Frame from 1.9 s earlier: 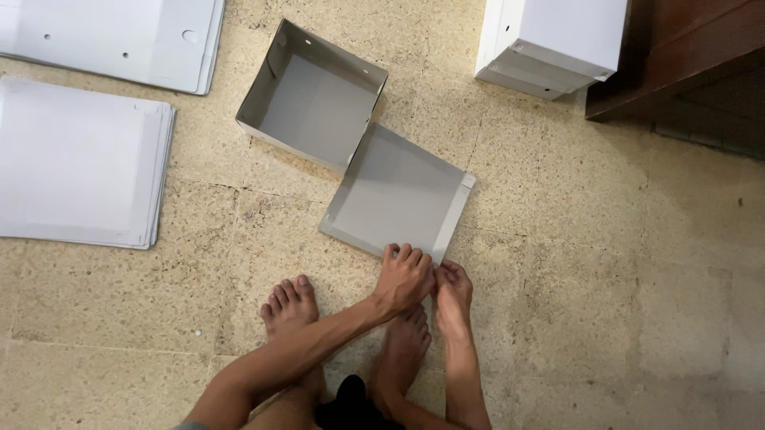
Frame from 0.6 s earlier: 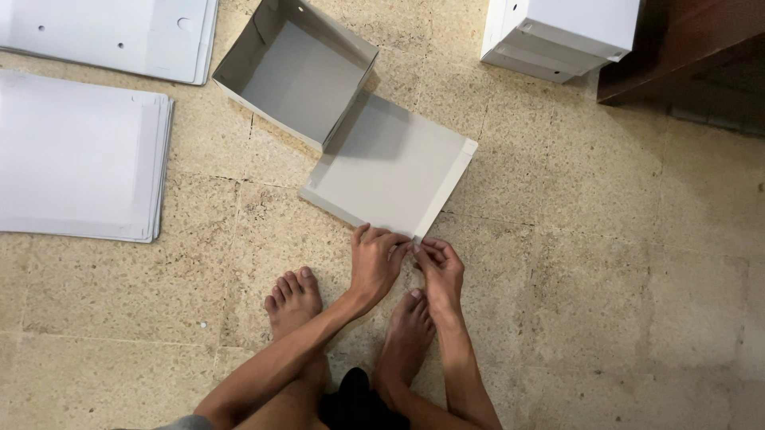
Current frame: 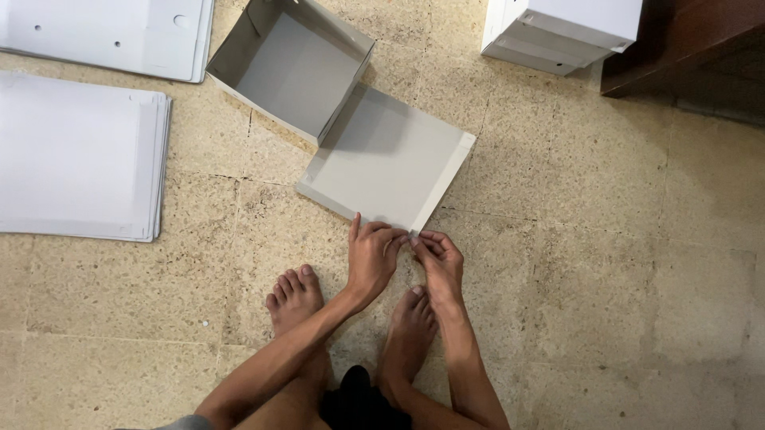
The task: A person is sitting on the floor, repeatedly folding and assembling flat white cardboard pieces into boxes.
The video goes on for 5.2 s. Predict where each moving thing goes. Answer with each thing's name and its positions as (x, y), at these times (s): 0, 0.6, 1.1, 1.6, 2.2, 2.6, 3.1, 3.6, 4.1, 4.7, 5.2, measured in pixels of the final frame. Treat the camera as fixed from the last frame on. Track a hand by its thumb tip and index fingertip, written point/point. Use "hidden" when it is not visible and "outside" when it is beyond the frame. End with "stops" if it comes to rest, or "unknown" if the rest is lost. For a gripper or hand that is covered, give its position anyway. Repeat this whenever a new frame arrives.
shallow cardboard box lid: (386, 161) (384, 163) (384, 161) (384, 160) (381, 159) (380, 158) (376, 154) (373, 157) (368, 161) stops
left hand: (406, 237)/(405, 235) (401, 238)/(401, 237) (404, 239)/(402, 236) (402, 240)/(404, 236) (399, 237)/(399, 233) (396, 237)/(397, 234) (394, 235)/(394, 232) (390, 240)/(391, 234) (387, 237)/(387, 237) stops
right hand: (410, 239)/(418, 232) (403, 241)/(410, 234) (406, 238)/(413, 232) (405, 238)/(412, 230) (399, 235)/(409, 227) (396, 236)/(406, 228) (396, 234)/(401, 228) (394, 236)/(395, 229) (394, 240)/(399, 232) (393, 239)/(399, 230) (403, 240)/(399, 231)

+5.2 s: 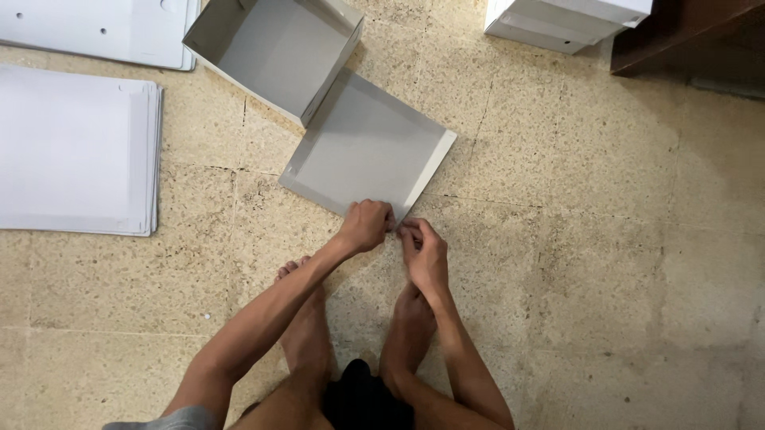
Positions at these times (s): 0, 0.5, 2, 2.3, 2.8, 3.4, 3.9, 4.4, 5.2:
shallow cardboard box lid: (367, 150) (367, 152) (394, 164) (389, 161) (382, 178) (372, 208) (362, 208) (348, 213) (340, 210)
left hand: (389, 224)/(388, 226) (384, 225)/(383, 226) (375, 240)/(376, 238) (377, 241)/(377, 242) (388, 255)/(386, 261) (439, 177)/(454, 160) (438, 181)/(435, 187) (423, 193)/(422, 187) (416, 193)/(420, 188)
right hand: (405, 230)/(401, 222) (391, 233)/(389, 230) (384, 241)/(380, 236) (404, 234)/(396, 219) (436, 217)/(441, 218) (446, 205)/(440, 206) (441, 201)/(435, 202) (429, 196)/(425, 198) (418, 194)/(413, 197)

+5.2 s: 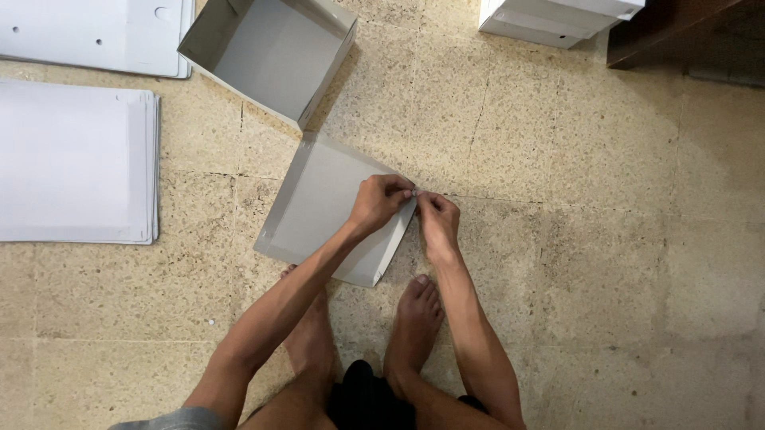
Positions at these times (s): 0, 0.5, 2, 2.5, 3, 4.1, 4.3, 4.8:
shallow cardboard box lid: (337, 211) (334, 210) (339, 193) (347, 182) (345, 194) (357, 194) (367, 196) (367, 195)
left hand: (413, 192)/(416, 187) (413, 194)/(414, 186) (419, 209)/(418, 205) (412, 231)/(411, 228) (390, 253)/(392, 252) (306, 261)/(312, 255) (313, 259)/(318, 254) (312, 260)/(319, 257)
right hand: (414, 193)/(410, 196) (410, 191)/(406, 194) (434, 200)/(417, 207) (421, 235)/(416, 211) (399, 251)/(397, 247) (403, 253)/(401, 249) (408, 260)/(409, 256) (409, 257)/(410, 258)

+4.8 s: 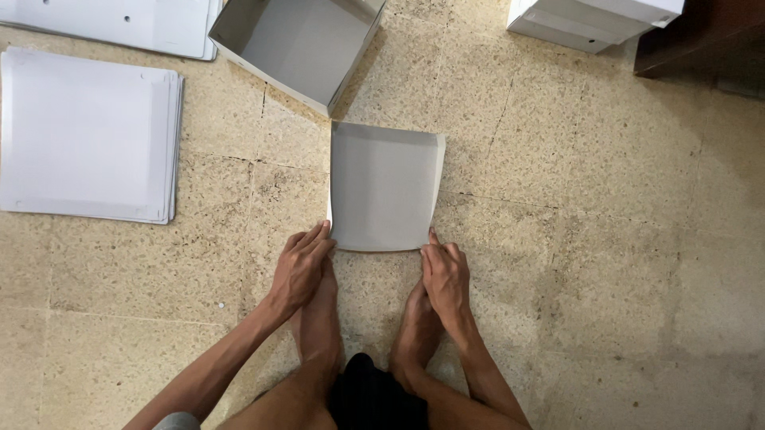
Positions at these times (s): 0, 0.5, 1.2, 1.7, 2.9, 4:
shallow cardboard box lid: (385, 188) (386, 187) (388, 187) (404, 191) (391, 212) (394, 216)
left hand: (327, 249)/(333, 247) (325, 248)/(332, 246) (326, 246)/(333, 245) (347, 206)/(330, 185) (385, 132)/(388, 129) (374, 148)/(375, 146)
right hand: (423, 253)/(423, 254) (422, 251)/(423, 255) (424, 251)/(425, 253) (429, 251)/(445, 244) (412, 148)/(411, 154) (468, 208)/(470, 195)

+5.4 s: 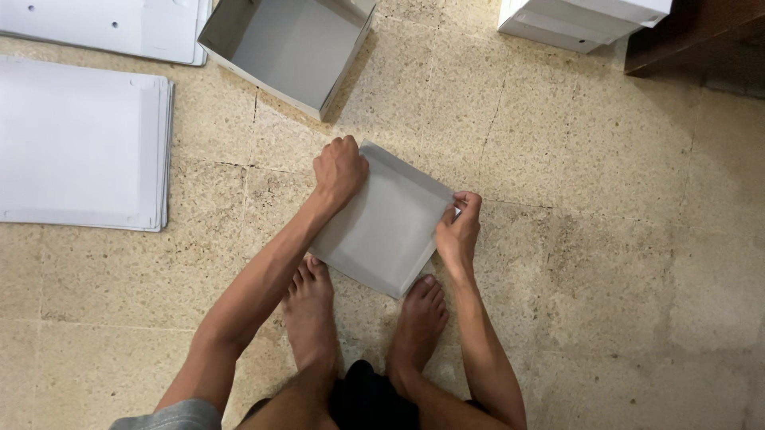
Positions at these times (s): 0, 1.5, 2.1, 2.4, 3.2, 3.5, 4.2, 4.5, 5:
shallow cardboard box lid: (382, 220) (410, 173) (394, 165) (390, 162) (385, 159) (382, 158) (377, 157) (374, 158) (370, 155)
left hand: (359, 162)/(351, 158) (436, 253)/(425, 246) (421, 243)/(419, 238) (415, 238)/(416, 234) (411, 237)/(411, 233) (410, 232)/(410, 227) (404, 233)/(407, 228) (402, 230)/(405, 226) (399, 229)/(399, 223)
right hand: (451, 208)/(457, 194) (445, 236)/(438, 242) (428, 235)/(422, 237) (424, 235)/(420, 236) (418, 232)/(413, 239) (414, 228)/(411, 235) (409, 226)/(405, 229) stops

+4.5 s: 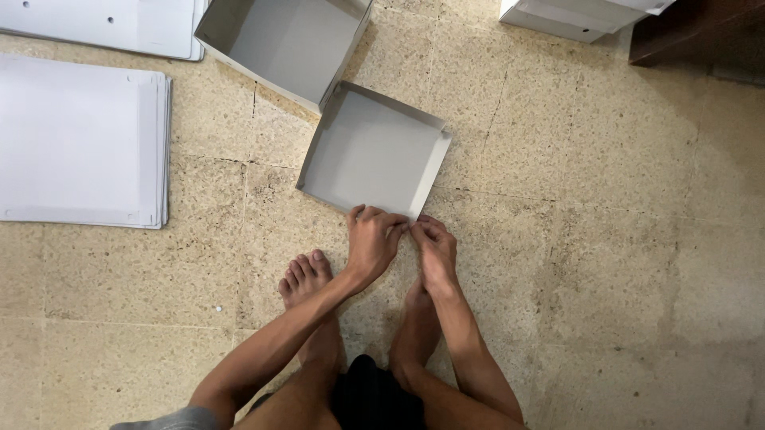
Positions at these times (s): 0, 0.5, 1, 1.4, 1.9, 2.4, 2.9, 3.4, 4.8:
shallow cardboard box lid: (374, 153) (371, 150) (372, 150) (423, 172) (442, 205) (441, 205) (443, 204) (443, 205) (414, 176)
left hand: (403, 226)/(406, 222) (400, 225)/(400, 219) (403, 229)/(401, 224) (391, 241)/(391, 244) (378, 245)/(380, 242) (374, 243)/(378, 236) (375, 245)/(382, 237) (377, 244)/(381, 238) (472, 225)/(475, 218)
right hand: (407, 223)/(405, 225) (406, 224)/(402, 225) (414, 221)/(402, 223) (405, 253)/(397, 230) (386, 246)/(382, 244) (382, 242)/(382, 247) (380, 243)/(383, 244) (380, 242)/(384, 246) (466, 240)/(461, 238)

